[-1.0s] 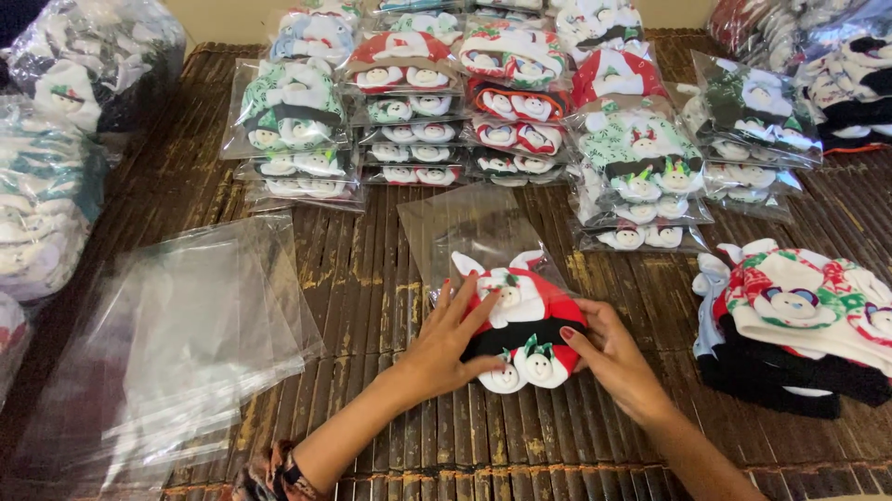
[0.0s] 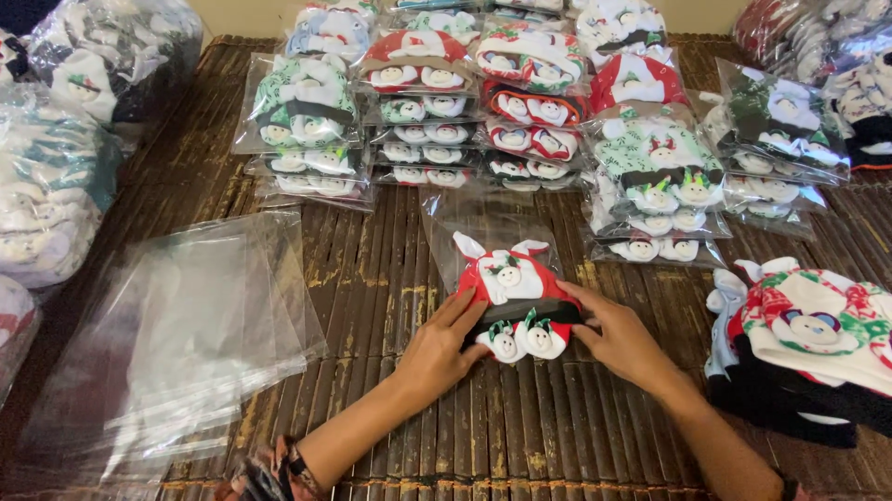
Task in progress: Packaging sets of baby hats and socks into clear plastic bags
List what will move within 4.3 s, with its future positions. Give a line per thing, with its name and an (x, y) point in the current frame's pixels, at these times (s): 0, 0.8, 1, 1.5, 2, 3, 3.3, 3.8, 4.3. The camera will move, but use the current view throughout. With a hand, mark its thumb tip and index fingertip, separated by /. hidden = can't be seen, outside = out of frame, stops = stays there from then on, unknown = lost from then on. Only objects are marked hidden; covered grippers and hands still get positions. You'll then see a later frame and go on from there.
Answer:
red baby hat and socks set: (516, 299) (511, 283) (516, 286) (514, 295) (505, 281) (509, 290) (508, 287) (508, 284) (502, 282)
clear plastic bag: (496, 256) (500, 251) (505, 249) (501, 253) (487, 253) (501, 270) (501, 275) stops
left hand: (486, 350)/(485, 301) (474, 321)/(474, 281) (476, 318)/(472, 287) (471, 332)/(465, 297) (486, 339)/(488, 291) (492, 342)/(506, 297) (504, 336)/(509, 293) (504, 338)/(516, 303) (502, 352)/(523, 321)
right hand: (576, 330)/(562, 279) (575, 321)/(557, 276) (578, 321)/(571, 291) (571, 337)/(557, 280) (572, 324)/(561, 289) (575, 349)/(564, 320) (513, 386)/(512, 336) (502, 368)/(498, 321) (507, 352)/(491, 314)

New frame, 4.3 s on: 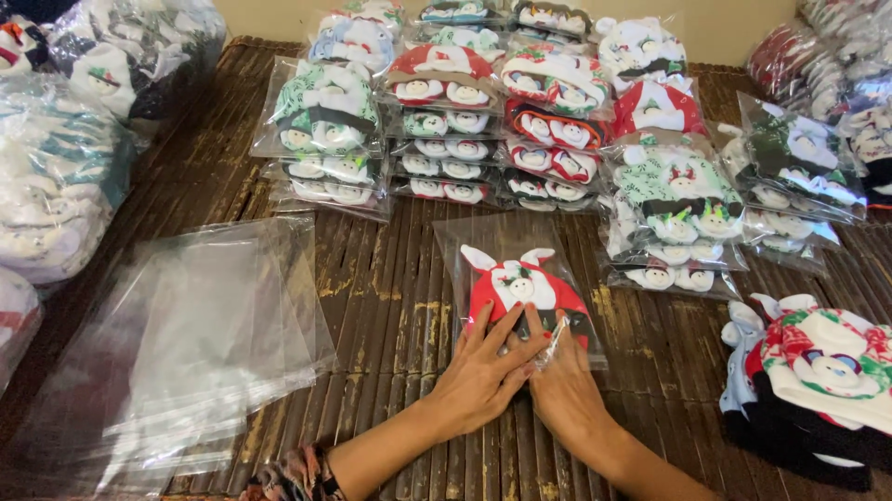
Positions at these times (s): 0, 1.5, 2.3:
red baby hat and socks set: (524, 299) (514, 277) (512, 272)
left hand: (524, 371)/(545, 340) (547, 401)/(556, 370) (462, 323)/(445, 285)
right hand: (524, 370)/(509, 330) (498, 370)/(501, 317) (588, 312)/(583, 314)

